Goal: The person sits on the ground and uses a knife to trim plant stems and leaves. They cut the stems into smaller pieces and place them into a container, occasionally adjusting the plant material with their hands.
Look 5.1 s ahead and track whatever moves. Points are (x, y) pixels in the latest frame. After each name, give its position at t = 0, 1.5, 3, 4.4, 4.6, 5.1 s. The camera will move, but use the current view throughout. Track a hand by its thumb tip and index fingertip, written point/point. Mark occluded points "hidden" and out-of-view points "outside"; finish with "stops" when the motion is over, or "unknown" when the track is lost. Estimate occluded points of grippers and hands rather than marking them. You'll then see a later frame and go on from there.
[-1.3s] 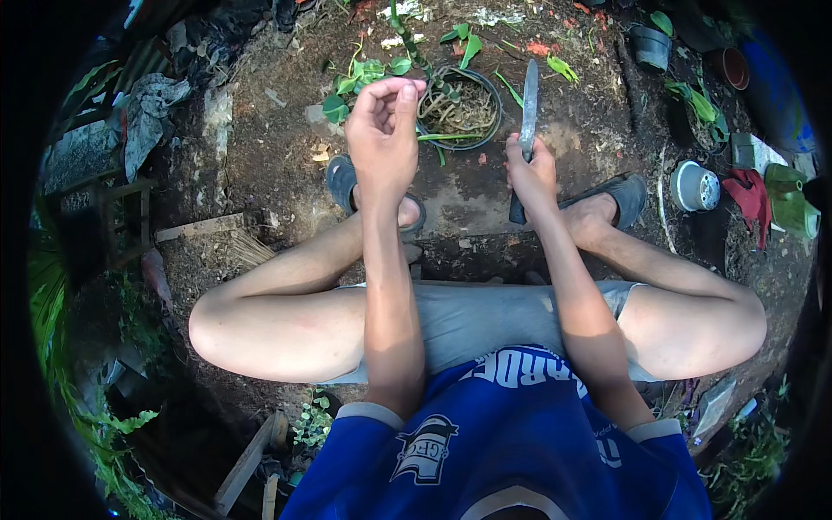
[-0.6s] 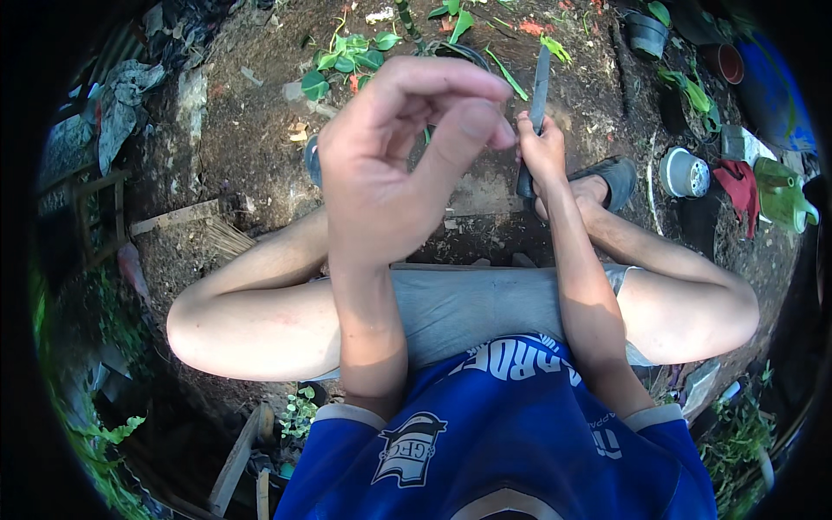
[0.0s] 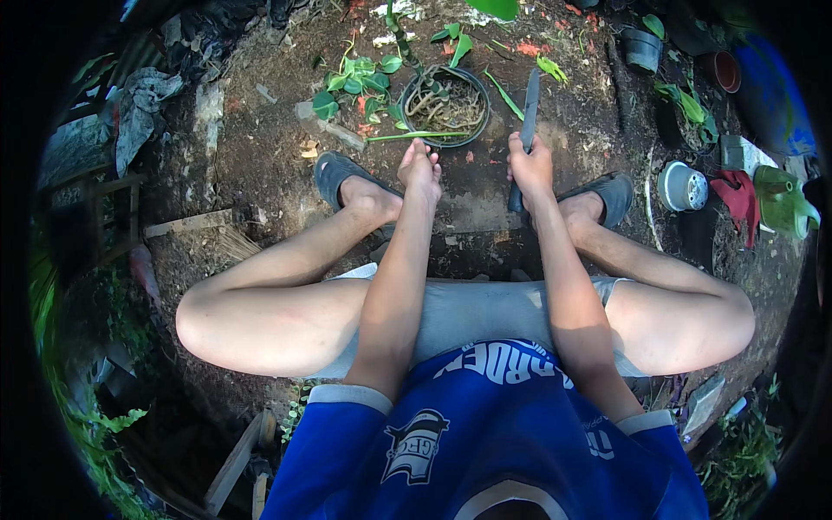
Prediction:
knife with black handle: (528, 127) (507, 111) (451, 110) (533, 105) (534, 94) (536, 110)
large-leaf plant in gray pot: (442, 99) (430, 99) (504, 113) (515, 96) (520, 94) (481, 131)
left hand: (415, 138)/(420, 140) (408, 55)/(384, 50) (456, 158)/(453, 131) (446, 95)/(449, 79) (441, 93)/(444, 78) (466, 55)/(475, 55)
right hand: (512, 134)/(512, 140) (506, 122)/(495, 106) (465, 163)/(453, 181) (525, 126)/(504, 141) (528, 122)/(507, 138) (526, 132)/(523, 146)

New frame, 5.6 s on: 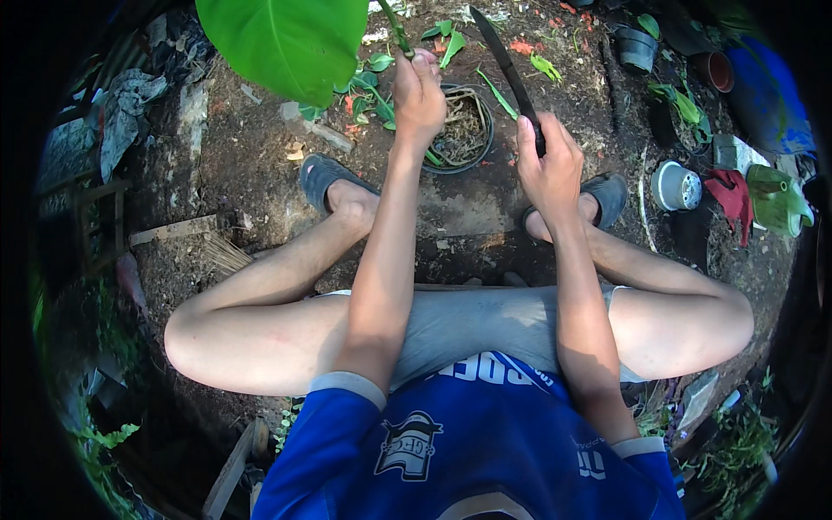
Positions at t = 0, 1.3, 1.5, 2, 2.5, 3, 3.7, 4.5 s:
large-leaf plant in gray pot: (455, 125) (546, 281) (560, 257) (577, 208) (485, 186) (456, 172) (455, 157) (427, 139)
left hand: (417, 54)/(432, 61) (745, 68)/(709, 76) (755, 107)/(729, 86) (781, 146)/(764, 103) (797, 167)/(775, 118) (785, 145)/(744, 116) (740, 61)/(685, 15) outside

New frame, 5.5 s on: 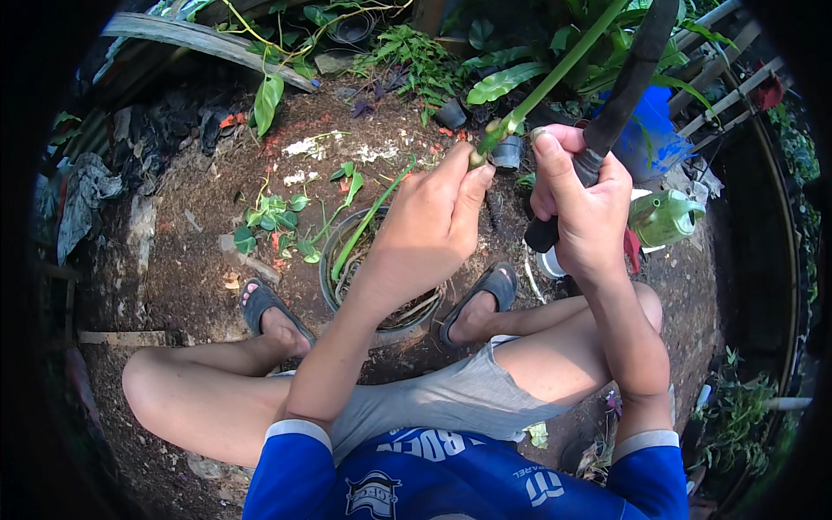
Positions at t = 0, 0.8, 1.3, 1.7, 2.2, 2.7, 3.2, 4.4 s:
knife with black handle: (621, 101) (503, 158) (448, 239) (436, 232) (445, 218) (428, 222) (460, 222) (460, 234)
large-leaf plant in gray pot: (364, 260) (363, 268) (356, 250) (371, 262) (334, 241) (362, 253) (338, 236) (378, 248)
left hand: (486, 173)/(476, 174) (404, 130)/(429, 171) (352, 103)/(377, 126) (389, 115)/(400, 131) (270, 89)/(303, 107) (316, 108)/(347, 126) (328, 109)/(350, 124) (391, 223)/(380, 218)
right hand: (541, 137)/(532, 136) (519, 200)/(542, 210) (445, 259)/(458, 277) (433, 254)/(448, 250) (458, 246)/(468, 254) (443, 241)/(438, 269) (469, 233)/(466, 258) (467, 240)/(468, 260)

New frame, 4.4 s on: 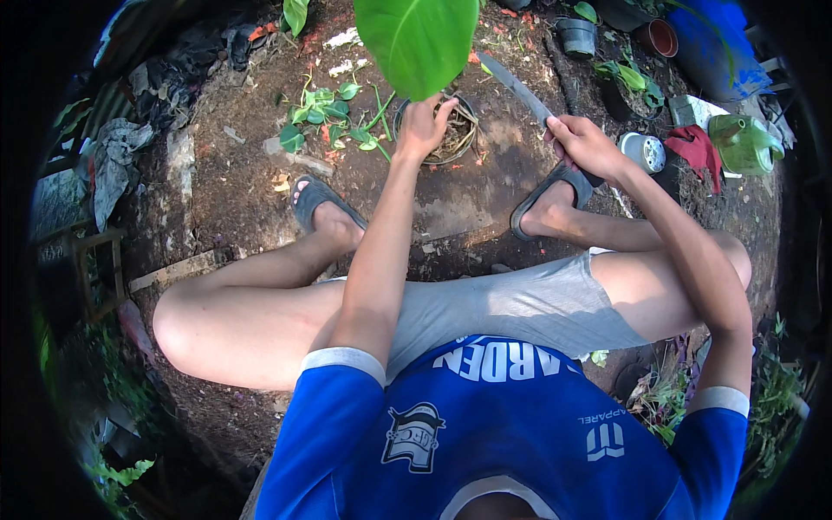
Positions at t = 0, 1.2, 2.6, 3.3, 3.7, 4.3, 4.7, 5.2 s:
knife with black handle: (538, 112) hidden hidden hidden hidden outside outside hidden
large-leaf plant in gray pot: (442, 127) outside (276, 50) (302, 77) (327, 73) (327, 95) (331, 97) (318, 87)
right hand: (547, 118)/(547, 142) outside/(675, 17) outside unknown

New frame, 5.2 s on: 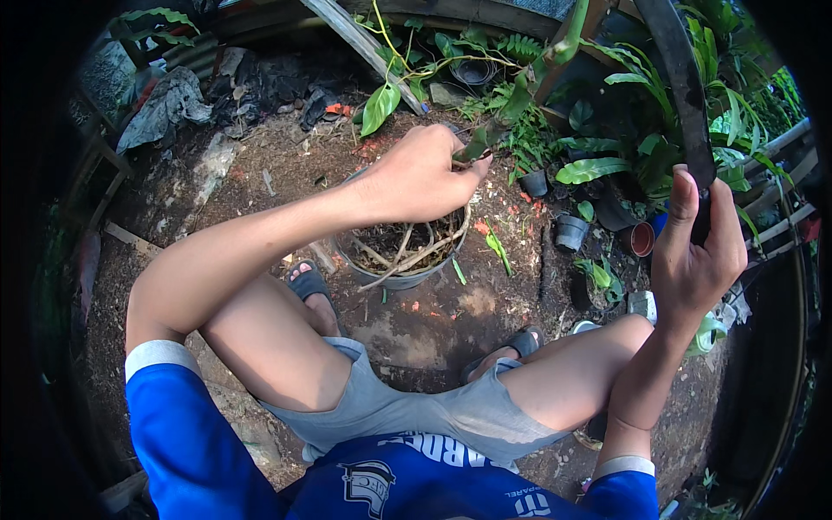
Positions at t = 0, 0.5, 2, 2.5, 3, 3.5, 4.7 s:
knife with black handle: (690, 104) (470, 146) (531, 137) (537, 155) (600, 142) (517, 153) (545, 146)
large-leaf plant in gray pot: (408, 234) (430, 244) (432, 267) (403, 269) (391, 263) (420, 267) (459, 274)
left hand: (493, 159)/(454, 183) (509, 217)/(515, 198) (485, 205)/(485, 180) (464, 200)/(461, 186) (446, 195)/(440, 182) (483, 203)/(472, 176) (517, 213)/(509, 187)
right hand: (664, 164)/(684, 175) (520, 228)/(558, 209) (571, 195)/(589, 176) (579, 213)/(600, 196) (613, 200)/(635, 188) (547, 211)/(574, 212) (561, 197)/(592, 226)

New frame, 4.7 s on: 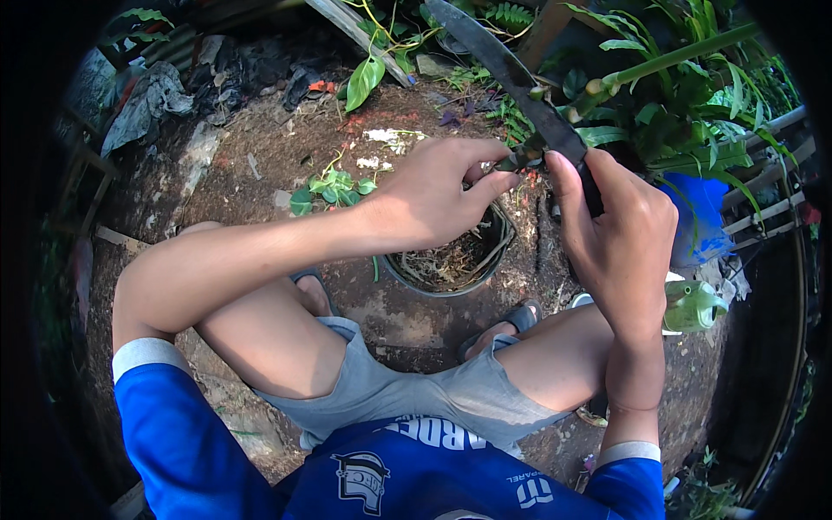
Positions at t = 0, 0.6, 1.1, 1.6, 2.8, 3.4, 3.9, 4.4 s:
knife with black handle: (537, 107) (537, 114) (538, 120) (497, 147) (561, 105) (573, 115) (561, 126) (535, 126)
large-leaf plant in gray pot: (447, 250) (454, 244) (442, 241) (422, 228) (431, 230) (448, 237) (447, 248) (436, 248)
left hand: (509, 181)/(500, 154) (504, 179)/(493, 157) (497, 172)/(488, 151) (459, 153)/(449, 150) (488, 153)/(470, 136) (496, 158)/(486, 157) (493, 171)/(479, 160) (478, 168)/(466, 159)
right hand: (557, 162)/(593, 195) (556, 166)/(591, 196) (565, 175)/(591, 178) (559, 218)/(580, 201) (590, 164)/(560, 190) (598, 168)/(571, 203) (581, 152)/(550, 190) (548, 127)/(528, 180)

